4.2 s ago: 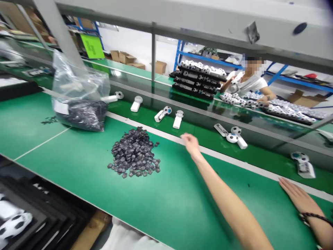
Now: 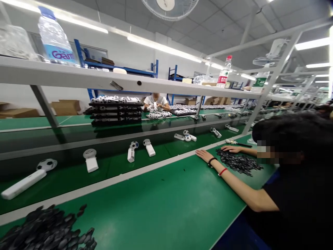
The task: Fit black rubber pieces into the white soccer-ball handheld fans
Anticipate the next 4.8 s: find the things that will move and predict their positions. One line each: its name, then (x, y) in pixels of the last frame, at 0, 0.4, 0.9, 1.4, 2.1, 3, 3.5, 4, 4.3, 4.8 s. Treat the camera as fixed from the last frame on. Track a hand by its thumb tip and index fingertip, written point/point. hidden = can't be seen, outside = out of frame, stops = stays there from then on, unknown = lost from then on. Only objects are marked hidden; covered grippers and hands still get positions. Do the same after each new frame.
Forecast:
white soccer-ball handheld fan: (91, 160) (91, 160) (91, 160) (101, 170) (118, 185) (114, 200) (105, 211) (101, 214) (100, 216) (36, 237)
black pentagon rubber piece: hidden hidden hidden (158, 196) (136, 192) (126, 195) (127, 195) hidden hidden hidden
right hand: (195, 158)/(193, 154) (197, 159)/(194, 154) (212, 149)/(212, 147) (159, 201)/(156, 196) (139, 188)/(138, 193) (124, 196)/(130, 199) (123, 200)/(130, 203) unknown

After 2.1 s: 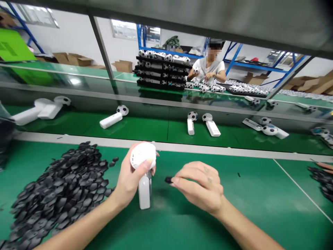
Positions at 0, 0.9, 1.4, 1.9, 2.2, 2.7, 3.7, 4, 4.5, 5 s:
white soccer-ball handheld fan: (144, 172) hidden (104, 244) (104, 228) (100, 234) hidden hidden hidden (67, 233) (74, 228)
black pentagon rubber piece: (169, 180) (154, 179) (156, 179) hidden hidden hidden hidden hidden hidden hidden
black pentagon rubber piece: hidden hidden hidden hidden hidden (119, 200) (130, 155) (133, 154) (131, 160) (127, 150)
left hand: (152, 156)/(151, 149) (145, 159)/(155, 155) (167, 186)/(157, 160) (170, 192)/(157, 166) (168, 184)/(156, 160) (125, 126)/(115, 120) (124, 130)/(124, 130) (140, 140)/(138, 143) (140, 144)/(136, 149) (141, 152)/(141, 151)
right hand: (175, 176)/(172, 183) (151, 182)/(159, 188) (149, 187)/(157, 189) unknown

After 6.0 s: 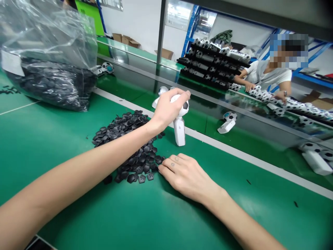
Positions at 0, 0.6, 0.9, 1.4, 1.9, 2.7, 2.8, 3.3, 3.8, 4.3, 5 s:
white soccer-ball handheld fan: (180, 119) (189, 127) (197, 124) (202, 131) (206, 134) (205, 141) (206, 141) (210, 137) (192, 126) (183, 120) (189, 117)
black pentagon rubber piece: (186, 106) (190, 126) (195, 139) hidden hidden hidden hidden hidden hidden hidden hidden
black pentagon rubber piece: (159, 167) (179, 162) (224, 132) (227, 140) hidden hidden hidden hidden hidden (191, 112) (191, 121)
black pentagon rubber piece: hidden hidden hidden hidden hidden hidden hidden hidden hidden (150, 178) (182, 162)
left hand: (190, 94)/(189, 102) (207, 105)/(200, 119) (207, 110)/(204, 122) (212, 122)/(209, 126) (218, 134)/(216, 138) (224, 149)/(210, 148) (226, 150)/(213, 151) (234, 143)/(221, 150) unknown
right hand: (163, 168)/(165, 174) (181, 163)/(181, 167) (225, 138)/(220, 133) (225, 150)/(222, 146) (221, 154)/(219, 148) (214, 162)/(221, 165) (211, 164)/(218, 164) (219, 153)/(228, 152) (216, 144)/(227, 153) (155, 177)/(155, 183) (185, 160)/(181, 164)

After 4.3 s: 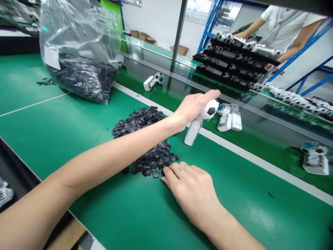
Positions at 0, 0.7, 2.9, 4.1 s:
white soccer-ball handheld fan: (201, 119) (202, 117) (222, 87) (222, 75)
black pentagon rubber piece: (211, 111) (213, 121) hidden hidden
black pentagon rubber piece: (163, 173) (197, 162) hidden hidden
left hand: (224, 94)/(210, 107) (234, 102)/(213, 119) (228, 87)/(227, 76) (231, 93)/(221, 77)
right hand: (168, 173)/(168, 179) (200, 160)/(195, 164) (185, 171)/(185, 178) (189, 170)/(189, 177)

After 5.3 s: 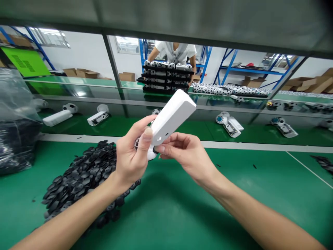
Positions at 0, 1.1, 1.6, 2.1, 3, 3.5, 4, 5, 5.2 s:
white soccer-ball handheld fan: (166, 124) (176, 139) (188, 125) stops
white soccer-ball handheld fan: (99, 115) (99, 115) (113, 122) (124, 110) (136, 116) (140, 135) (148, 145) (153, 148) (156, 149)
black pentagon rubber piece: hidden hidden (138, 183) (133, 187) (136, 209) (169, 175) (168, 167) (165, 145) (165, 146)
left hand: (148, 132)/(157, 119) (157, 137)/(168, 131) (141, 109)/(136, 111) (127, 107)/(126, 109) (141, 111)/(148, 108) (154, 128)/(149, 124) (156, 129)/(153, 127) (161, 133)/(156, 124) (162, 132)/(162, 127)
right hand: (152, 148)/(159, 146) (146, 156)/(152, 152) (155, 164)/(156, 166) (137, 186)/(136, 184) (157, 199)/(144, 213) (175, 170)/(175, 180) (172, 178)/(174, 184) (162, 150)/(167, 140) (163, 148)/(168, 141)

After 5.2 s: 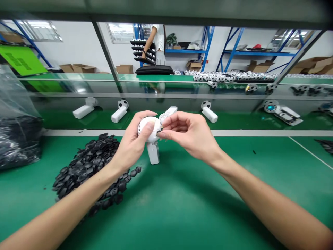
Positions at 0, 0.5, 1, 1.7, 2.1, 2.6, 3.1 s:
white soccer-ball handheld fan: (151, 138) (153, 139) (154, 138) (149, 145) (147, 142) (151, 140) (153, 141)
black pentagon rubber piece: (158, 134) (161, 133) (159, 138) (156, 144) hidden hidden hidden
left hand: (155, 121)/(157, 117) (159, 123)/(158, 119) (169, 132)/(158, 120) (173, 156)/(160, 131) (165, 138)/(156, 128) (167, 142)/(161, 129) (168, 145)/(161, 130)
right hand: (157, 136)/(162, 129) (162, 137)/(166, 134) (164, 141)/(168, 134) (162, 139)/(167, 143) (156, 144)/(157, 119) (149, 171)/(141, 127) (150, 171)/(142, 130)

